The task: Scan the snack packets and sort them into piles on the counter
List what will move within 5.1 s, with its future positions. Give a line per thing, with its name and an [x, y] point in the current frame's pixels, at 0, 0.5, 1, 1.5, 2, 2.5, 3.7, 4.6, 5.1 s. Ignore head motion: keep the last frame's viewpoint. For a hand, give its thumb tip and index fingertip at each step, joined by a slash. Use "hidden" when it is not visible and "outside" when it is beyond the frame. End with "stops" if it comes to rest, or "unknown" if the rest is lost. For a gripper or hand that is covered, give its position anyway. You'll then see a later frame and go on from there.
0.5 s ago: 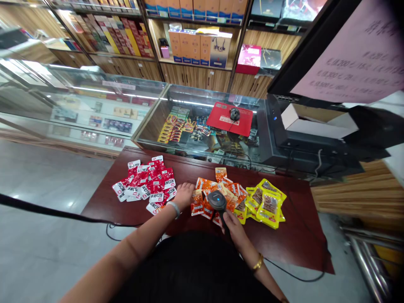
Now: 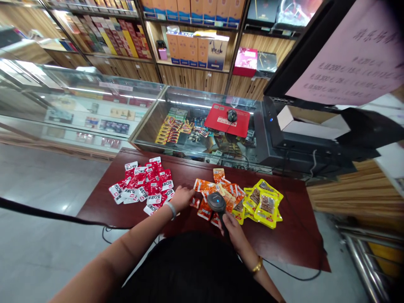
black handheld barcode scanner: [217, 204] [208, 206] [210, 205] [205, 206] [202, 207] [206, 206] [201, 211] [221, 213] [227, 210]
orange snack packet: [195, 201] [196, 184] [206, 187] [202, 186] [202, 186] [202, 186] [202, 186] hidden hidden
orange snack packet: [184, 207] [184, 207] [184, 207] [177, 211] [186, 200] [197, 192] hidden hidden hidden
orange snack packet: [173, 221] [173, 221] [173, 221] [173, 221] [173, 221] [173, 221] [177, 203] hidden hidden
left hand: [193, 202]/[194, 195] [197, 180]/[197, 179] [203, 185]/[203, 183] [180, 220]/[174, 209] [192, 210]/[187, 202] [201, 200]/[203, 194] [188, 210]/[185, 203] [220, 196]/[215, 181] [222, 195]/[219, 182]
right hand: [223, 215]/[219, 217] [216, 216]/[211, 212] [217, 216]/[212, 215] [212, 215]/[208, 216] [209, 216]/[205, 214] [213, 216]/[208, 212] [208, 221]/[204, 217] [229, 225]/[222, 220] [235, 221]/[229, 219]

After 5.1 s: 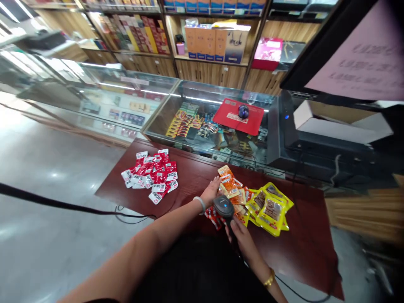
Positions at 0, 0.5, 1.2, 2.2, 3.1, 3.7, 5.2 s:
black handheld barcode scanner: [224, 208] [196, 208] [184, 189] [192, 181] [192, 181] [191, 184] [193, 191]
red and white snack packet: hidden [168, 186] [168, 178] [196, 170] stops
red and white snack packet: hidden hidden hidden [166, 178] [184, 175] [183, 185] hidden
red and white snack packet: hidden hidden hidden hidden hidden [163, 181] [180, 183]
left hand: [223, 193]/[221, 180] [164, 185]/[155, 181] [167, 181]/[170, 181] [174, 173]/[165, 168] [189, 183]/[187, 186] [171, 184]/[166, 176] [181, 190]/[178, 186]
right hand: [230, 221]/[225, 218] [200, 220]/[199, 223] [185, 200]/[188, 198] [196, 188]/[195, 196] [195, 190]/[195, 197] [194, 193]/[194, 201] [195, 200]/[194, 203]

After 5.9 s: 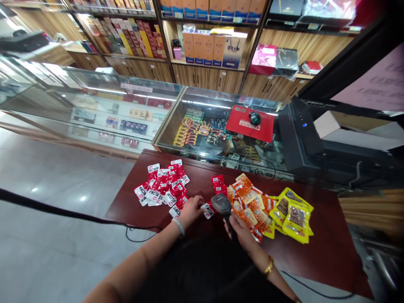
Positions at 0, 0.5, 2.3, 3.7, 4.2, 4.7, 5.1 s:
red and white snack packet: [177, 209] [185, 207] [215, 225] stops
red and white snack packet: hidden hidden hidden hidden [179, 175] [189, 187] [192, 189]
red and white snack packet: hidden hidden [177, 166] [177, 166] [177, 166] [185, 174] [188, 177]
left hand: [204, 210]/[201, 201] [186, 215]/[181, 209] [205, 209]/[200, 202] [206, 206]/[202, 203] [196, 189]/[190, 179] [191, 195]/[189, 184] [187, 187]/[178, 185]

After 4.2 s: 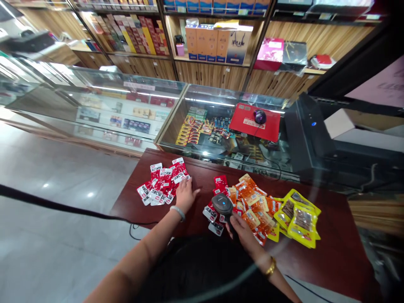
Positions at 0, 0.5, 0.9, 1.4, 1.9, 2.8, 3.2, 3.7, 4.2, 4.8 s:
red and white snack packet: [181, 178] [191, 190] [194, 192] [194, 192] [194, 192] [194, 192] [194, 192] [194, 192] [207, 194] [206, 196]
red and white snack packet: hidden hidden [176, 185] [205, 194] [213, 197] hidden hidden hidden hidden hidden
red and white snack packet: [179, 166] [188, 174] [191, 177] [191, 177] [191, 177] [202, 179] [211, 183] [235, 190] stops
left hand: [199, 190]/[192, 179] [194, 195]/[191, 184] [190, 187]/[180, 185] [204, 200]/[200, 196] [210, 202]/[209, 195] [197, 182]/[196, 184] [206, 186]/[206, 187] [194, 192]/[183, 184] [203, 198]/[201, 196] [203, 199]/[201, 201]
right hand: [230, 217]/[226, 218] [230, 218]/[225, 219] [229, 218]/[225, 220] [230, 215]/[223, 211] [231, 216]/[225, 213] [229, 218]/[222, 216] [230, 218]/[223, 214] [228, 218]/[222, 216] [230, 217]/[224, 212] [228, 215]/[222, 211]

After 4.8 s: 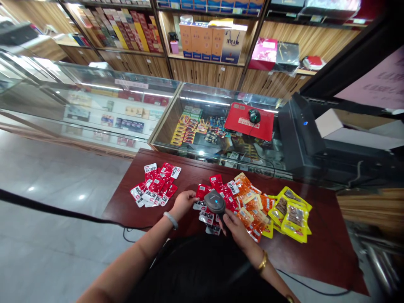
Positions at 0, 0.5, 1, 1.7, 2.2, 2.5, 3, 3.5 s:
red and white snack packet: [174, 173] [174, 173] [180, 174] [194, 182] [206, 190] [206, 193] hidden hidden
red and white snack packet: hidden hidden hidden hidden hidden hidden [156, 190] [167, 185]
left hand: [199, 199]/[196, 201] [204, 197]/[203, 193] [191, 186]/[187, 175] [196, 189]/[188, 180] [206, 201]/[203, 191] [208, 204]/[207, 192] [164, 186]/[151, 182] [170, 190]/[166, 187]

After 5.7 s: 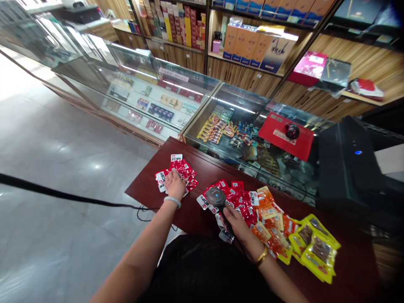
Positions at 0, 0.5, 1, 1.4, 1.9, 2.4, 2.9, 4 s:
red and white snack packet: [181, 177] [190, 175] [208, 187] hidden hidden hidden hidden hidden
red and white snack packet: hidden hidden hidden [186, 177] [199, 181] [207, 190] [206, 180] [206, 180]
red and white snack packet: hidden hidden hidden hidden hidden [187, 188] [194, 189] [201, 202]
left hand: [187, 179]/[176, 171] [191, 180]/[185, 176] [208, 195]/[205, 190] [190, 181]/[182, 175] [196, 186]/[191, 182] [207, 194]/[203, 190] [191, 195]/[185, 190] [185, 190]/[176, 184]

